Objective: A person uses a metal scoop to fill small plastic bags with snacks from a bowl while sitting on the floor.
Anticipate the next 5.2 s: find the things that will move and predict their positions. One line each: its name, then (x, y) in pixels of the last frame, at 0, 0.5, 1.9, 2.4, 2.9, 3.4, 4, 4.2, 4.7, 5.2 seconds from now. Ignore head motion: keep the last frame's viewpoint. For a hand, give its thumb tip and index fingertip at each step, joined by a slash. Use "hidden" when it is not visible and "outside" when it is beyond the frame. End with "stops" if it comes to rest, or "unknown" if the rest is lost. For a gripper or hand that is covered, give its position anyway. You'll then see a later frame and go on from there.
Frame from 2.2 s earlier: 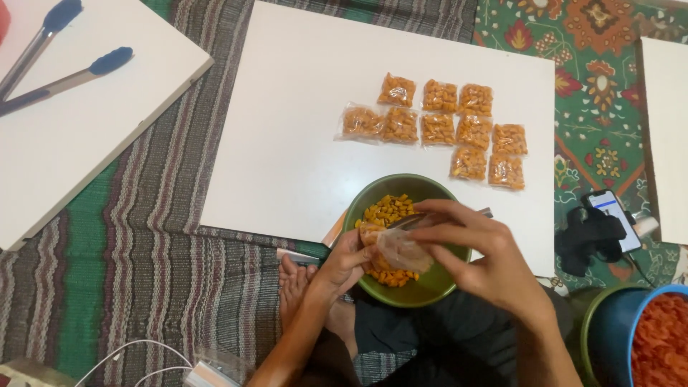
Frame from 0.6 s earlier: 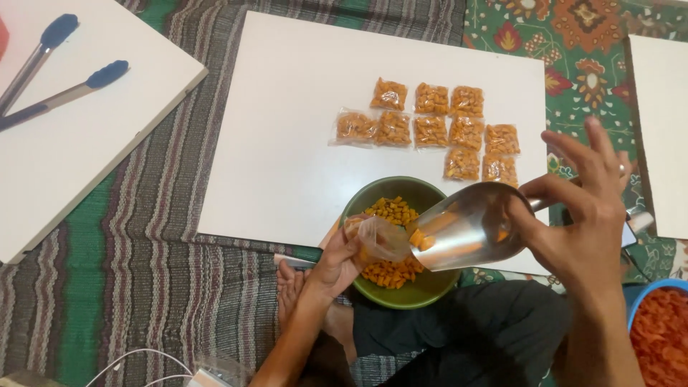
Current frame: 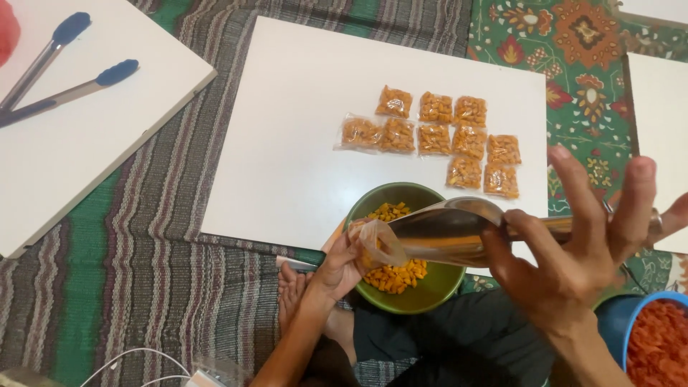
metal scoop: (473, 233) (426, 244) (439, 234) stops
left hand: (360, 243)/(368, 218) (354, 238)/(366, 222) (356, 239)/(363, 216) (357, 237)/(363, 218) (364, 238)/(372, 219) (364, 232)/(373, 222) (364, 228)/(375, 223) (365, 230)/(379, 221) (369, 235)/(375, 218) (369, 238)/(376, 224)
right hand: (494, 205)/(513, 226) (441, 237)/(451, 229) unknown

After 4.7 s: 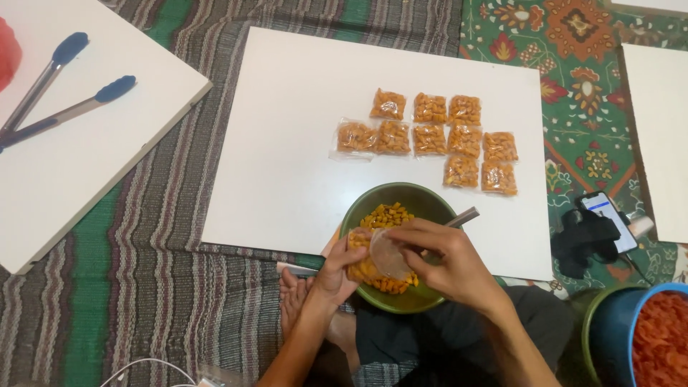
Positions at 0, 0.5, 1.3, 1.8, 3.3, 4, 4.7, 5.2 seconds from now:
metal scoop: (428, 236) (428, 236) (428, 236) (428, 236) (415, 246) (410, 238) (417, 223) (425, 244)
small clear plastic snack bag: (376, 254) (379, 256) (377, 254) (374, 250) (360, 251) stops
left hand: (365, 243)/(371, 227) (365, 246)/(371, 232) (364, 246)/(370, 234) (359, 242)/(375, 220) (338, 234)/(358, 221) stops
right hand: (406, 257)/(386, 237) (405, 254)/(382, 237) (405, 256)/(386, 250) (397, 258)/(378, 235) (428, 237)/(432, 227) (439, 250)/(417, 220) (443, 224)/(427, 212) (454, 254)/(428, 230)

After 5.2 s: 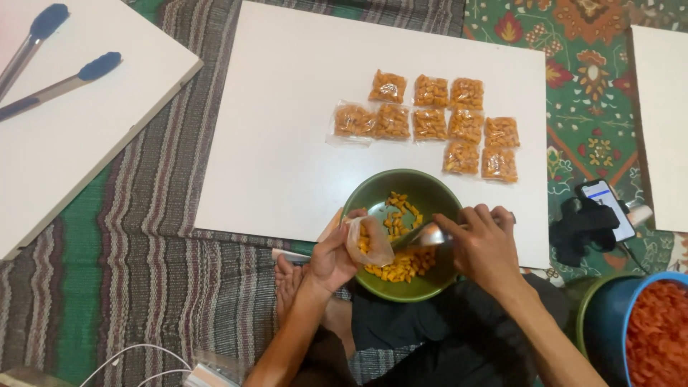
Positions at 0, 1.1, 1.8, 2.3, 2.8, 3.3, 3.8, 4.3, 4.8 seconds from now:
metal scoop: (430, 233) (428, 253) (411, 208) (429, 232) (423, 218) (424, 211) (423, 233) (430, 236) (444, 232)
small clear plastic snack bag: (368, 242) (373, 235) (358, 233) (361, 231) (359, 232) (359, 231) (360, 232) (359, 232) (362, 223)
left hand: (341, 222)/(362, 211) (347, 220)/(355, 191) (333, 218)/(348, 192) stops
right hand: (459, 244)/(432, 219) (444, 244)/(428, 230) (430, 213)/(413, 198) (454, 228)/(434, 215) (444, 227)/(428, 205) (447, 225)/(438, 196) (433, 228)/(427, 217) (446, 230)/(437, 219) (457, 227)/(454, 220)

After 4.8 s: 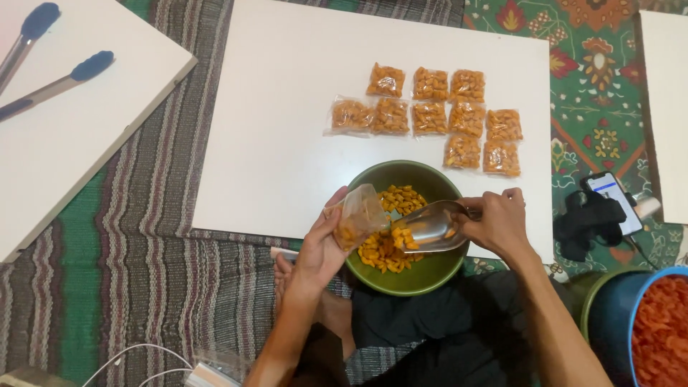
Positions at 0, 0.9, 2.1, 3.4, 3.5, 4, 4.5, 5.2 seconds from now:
metal scoop: (443, 225) (468, 222) (479, 223) (412, 230) stops
small clear plastic snack bag: (359, 217) (361, 230) (387, 241) (386, 246) (387, 240) (386, 245) (385, 249) (381, 249)
left hand: (334, 209)/(342, 187) (341, 219)/(355, 192) (374, 236)/(384, 206) (376, 237)/(381, 211) (373, 236)/(380, 210) (374, 239)/(383, 210) (377, 245)/(387, 212) (374, 230)/(390, 210)
right hand: (456, 219)/(453, 212) (473, 213)/(487, 219) (502, 192)/(527, 190) (405, 258)/(411, 221) (413, 257)/(425, 218) (419, 256)/(419, 247) (403, 250)/(398, 236) (397, 249)/(405, 250)

